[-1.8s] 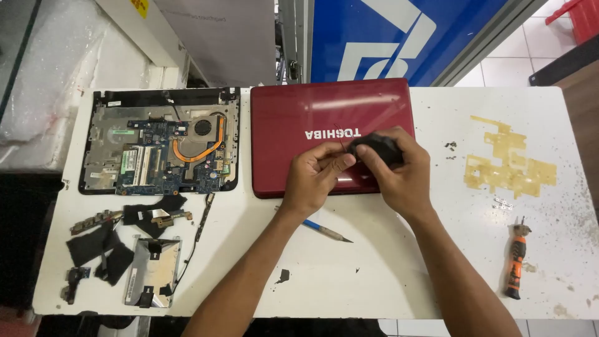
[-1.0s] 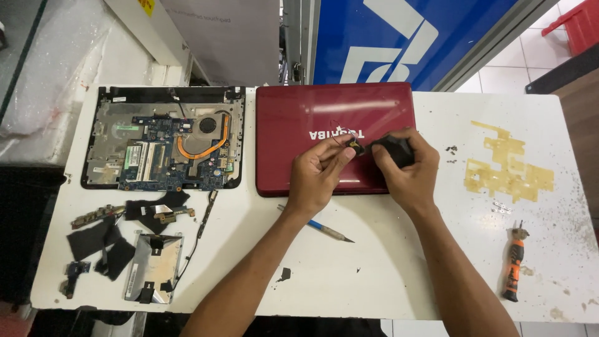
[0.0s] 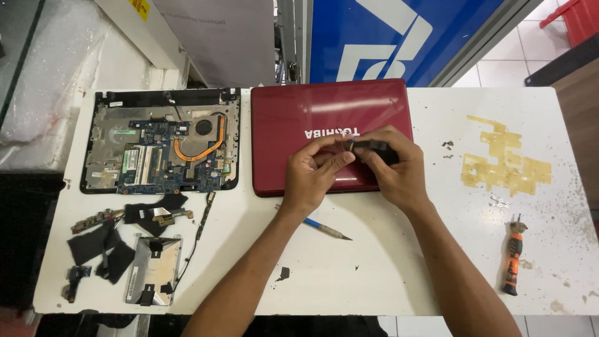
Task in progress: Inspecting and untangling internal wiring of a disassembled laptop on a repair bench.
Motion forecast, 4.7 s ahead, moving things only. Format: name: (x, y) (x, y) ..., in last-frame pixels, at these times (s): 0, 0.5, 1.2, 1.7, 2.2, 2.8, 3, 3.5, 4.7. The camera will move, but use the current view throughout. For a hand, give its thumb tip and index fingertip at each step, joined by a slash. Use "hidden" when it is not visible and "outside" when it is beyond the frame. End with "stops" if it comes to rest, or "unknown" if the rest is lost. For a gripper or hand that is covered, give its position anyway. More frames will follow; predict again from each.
right hand: (358, 146)/(356, 141) (364, 143)/(362, 139) (372, 139)/(366, 134) (361, 145)/(354, 140) (374, 136)/(366, 131) (369, 140)/(361, 135) (357, 147)/(350, 145) (372, 139)/(365, 135) (373, 149)/(363, 144)

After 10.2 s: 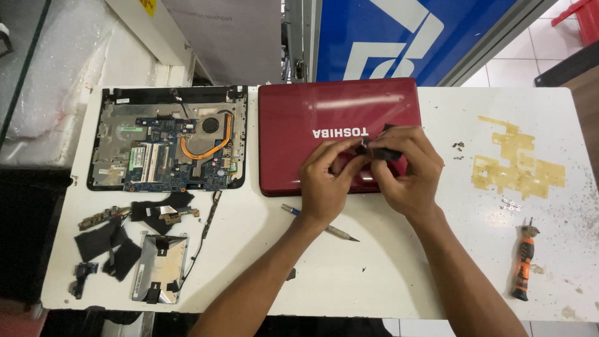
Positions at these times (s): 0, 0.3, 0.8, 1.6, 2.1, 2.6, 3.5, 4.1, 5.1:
left hand: (366, 156)/(358, 139) (364, 154)/(358, 136) (364, 156)/(358, 139) (366, 155)/(361, 139) (368, 155)/(363, 138) (352, 147)/(356, 135) (353, 150)/(360, 136) (352, 150)/(360, 138) (354, 145)/(360, 132)

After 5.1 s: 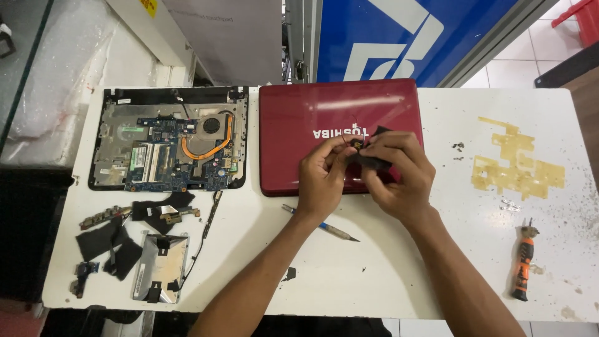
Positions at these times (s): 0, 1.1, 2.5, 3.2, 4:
black cloth-like sheet: (376, 156) (385, 149) (384, 150) (380, 156) (387, 146)
right hand: (371, 157)/(363, 152) (382, 147)/(376, 142) (381, 151)/(373, 145) (375, 161)/(369, 159) (383, 146)/(378, 141)

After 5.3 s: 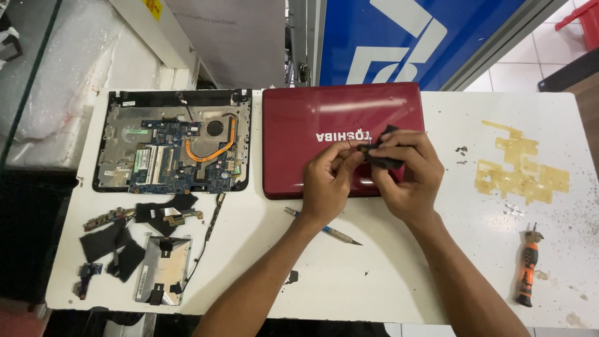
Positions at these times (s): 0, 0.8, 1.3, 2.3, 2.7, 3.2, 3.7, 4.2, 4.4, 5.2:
black cloth-like sheet: (387, 154) (391, 148) (398, 145) (396, 144) (395, 146) (390, 148) (395, 148) (387, 151) (394, 147) (388, 151)
left hand: (359, 152)/(364, 143) (369, 153)/(370, 148) (361, 157)/(360, 158) (361, 157)/(357, 159) (356, 154)/(354, 154) (356, 154)/(354, 151) (362, 153)/(361, 135) (361, 153)/(367, 135) (362, 153)/(366, 134) (362, 151)/(369, 138)
right hand: (380, 156)/(373, 154) (387, 151)/(380, 145) (395, 146)/(390, 141) (392, 144)/(387, 140) (392, 146)/(387, 141) (387, 149)/(379, 145) (391, 148)/(383, 144) (383, 149)/(379, 145) (389, 146)/(385, 142) (385, 152)/(374, 148)

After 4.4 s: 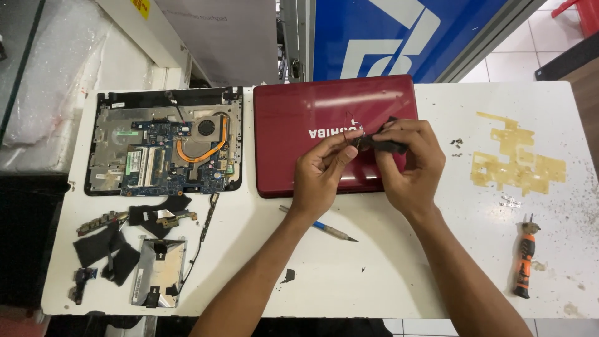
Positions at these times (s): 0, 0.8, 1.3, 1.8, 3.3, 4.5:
left hand: (354, 149)/(357, 130) (354, 147)/(361, 134) (354, 150)/(352, 134) (354, 147)/(358, 128) (350, 150)/(350, 140) (352, 151)/(357, 134)
right hand: (381, 141)/(377, 138) (377, 148)/(366, 144) (390, 140)/(381, 134) (384, 146)/(373, 143) (372, 154)/(361, 153) (378, 149)/(369, 148)

